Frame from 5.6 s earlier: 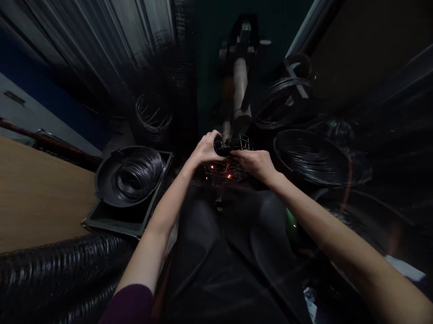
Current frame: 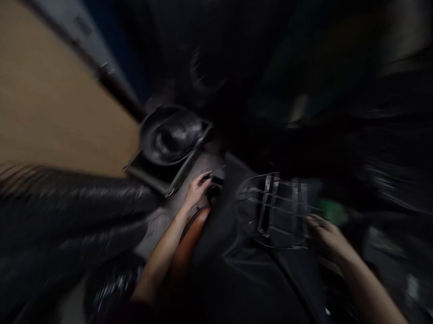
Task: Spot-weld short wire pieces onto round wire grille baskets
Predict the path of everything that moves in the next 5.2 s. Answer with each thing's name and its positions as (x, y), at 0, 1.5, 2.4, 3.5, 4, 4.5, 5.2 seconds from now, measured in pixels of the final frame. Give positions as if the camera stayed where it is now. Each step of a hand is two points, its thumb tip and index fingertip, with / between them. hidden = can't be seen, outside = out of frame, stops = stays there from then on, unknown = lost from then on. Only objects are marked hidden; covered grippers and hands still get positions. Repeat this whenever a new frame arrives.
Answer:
round wire grille basket: (277, 212) (338, 206) (284, 199) (292, 198) stops
thin wire ring: hidden hidden hidden hidden hidden (139, 142) (293, 195)
left hand: (209, 181)/(211, 174) (396, 161)/(375, 152) (270, 181)/(260, 167) (216, 151)/(213, 146) (176, 147)/(173, 147) (136, 146)/(142, 147) (272, 164)/(269, 164)
right hand: (284, 210)/(281, 209) (429, 146)/(399, 134) (317, 192)/(313, 179) unknown

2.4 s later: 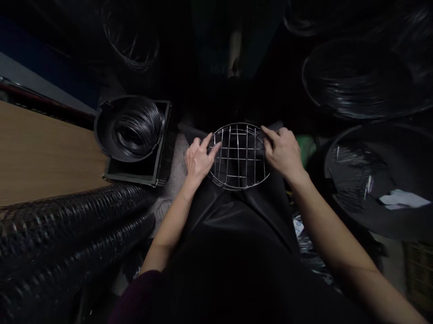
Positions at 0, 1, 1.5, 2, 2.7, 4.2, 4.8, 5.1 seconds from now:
round wire grille basket: (239, 157) (243, 153) (243, 153) (243, 153) (242, 155) (249, 154) (243, 160) (243, 157)
thin wire ring: hidden hidden hidden (93, 151) (244, 150) (246, 155) (240, 161) (243, 158)
left hand: (218, 145)/(210, 134) (168, 133)/(167, 129) (140, 142)/(139, 142) (92, 156)/(99, 155) (217, 128)/(220, 128) (222, 138)/(224, 131) (212, 128)/(216, 125) (222, 133)/(224, 126)

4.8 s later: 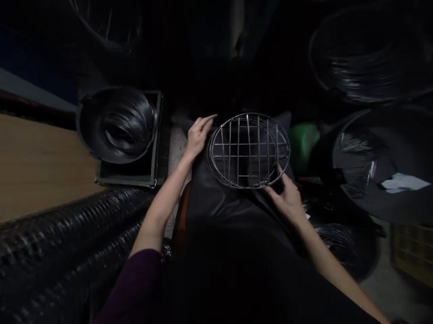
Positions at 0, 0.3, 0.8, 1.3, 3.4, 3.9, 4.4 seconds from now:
round wire grille basket: (249, 150) (250, 147) (251, 146) (249, 145) (255, 122) (250, 124) (251, 121)
left hand: (214, 117)/(218, 112) (227, 122)/(227, 113) (230, 122)/(231, 113) (227, 123)/(230, 114) (237, 147)/(233, 104) (237, 142)/(227, 98) (233, 139)/(226, 94)
right hand: (263, 177)/(276, 159) (291, 152)/(289, 141) (289, 152)/(289, 141) (281, 155)/(280, 145) unknown

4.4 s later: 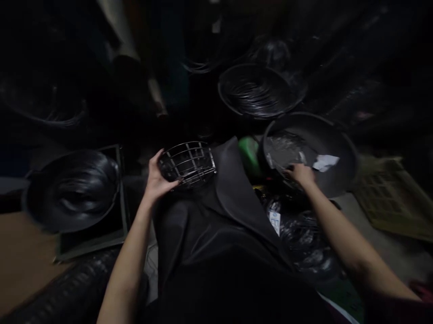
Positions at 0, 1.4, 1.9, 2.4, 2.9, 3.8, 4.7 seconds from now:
round wire grille basket: (187, 165) (174, 149) (169, 141) (166, 130) (163, 130) (159, 125) (152, 145)
left hand: (182, 181)/(161, 152) (169, 168)/(158, 142) (165, 159)/(153, 132) (163, 148)/(148, 120) (158, 140)/(143, 116) (152, 128)/(136, 103) (150, 163)/(123, 142)
right hand: (284, 171)/(286, 167) (186, 157)/(174, 156) (179, 148)/(169, 148) (174, 137)/(164, 136) (170, 129)/(163, 125) (165, 109)/(170, 106) (208, 172)/(209, 159)

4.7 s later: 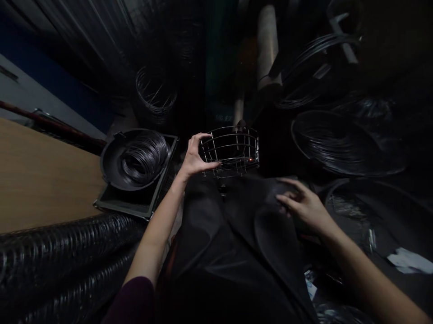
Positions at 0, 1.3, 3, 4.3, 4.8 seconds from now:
round wire grille basket: (230, 150) (247, 151) (241, 140) (230, 124) (229, 124)
left hand: (220, 164)/(209, 138) (238, 162)/(238, 140) (238, 142)/(233, 121) (213, 152)/(204, 117) (213, 151)/(204, 117)
right hand: (273, 198)/(272, 186) (255, 161)/(243, 152) (257, 138)/(256, 136) (339, 210)/(343, 212) (343, 204)/(349, 204)

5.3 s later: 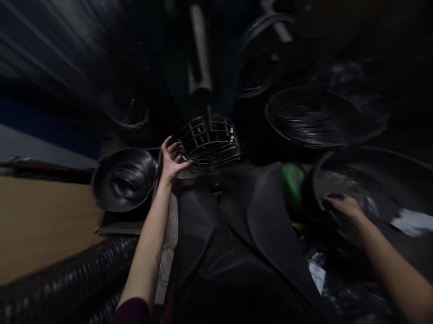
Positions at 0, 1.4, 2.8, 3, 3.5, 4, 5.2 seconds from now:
round wire grille basket: (208, 145) (214, 155) (209, 144) (208, 142) (206, 136) (199, 153) (212, 149)
left hand: (193, 162)/(170, 137) (209, 171)/(204, 147) (204, 151)/(198, 127) (205, 148)/(198, 125) (197, 154)/(178, 125) (194, 168)/(176, 140) (208, 162)/(203, 142)

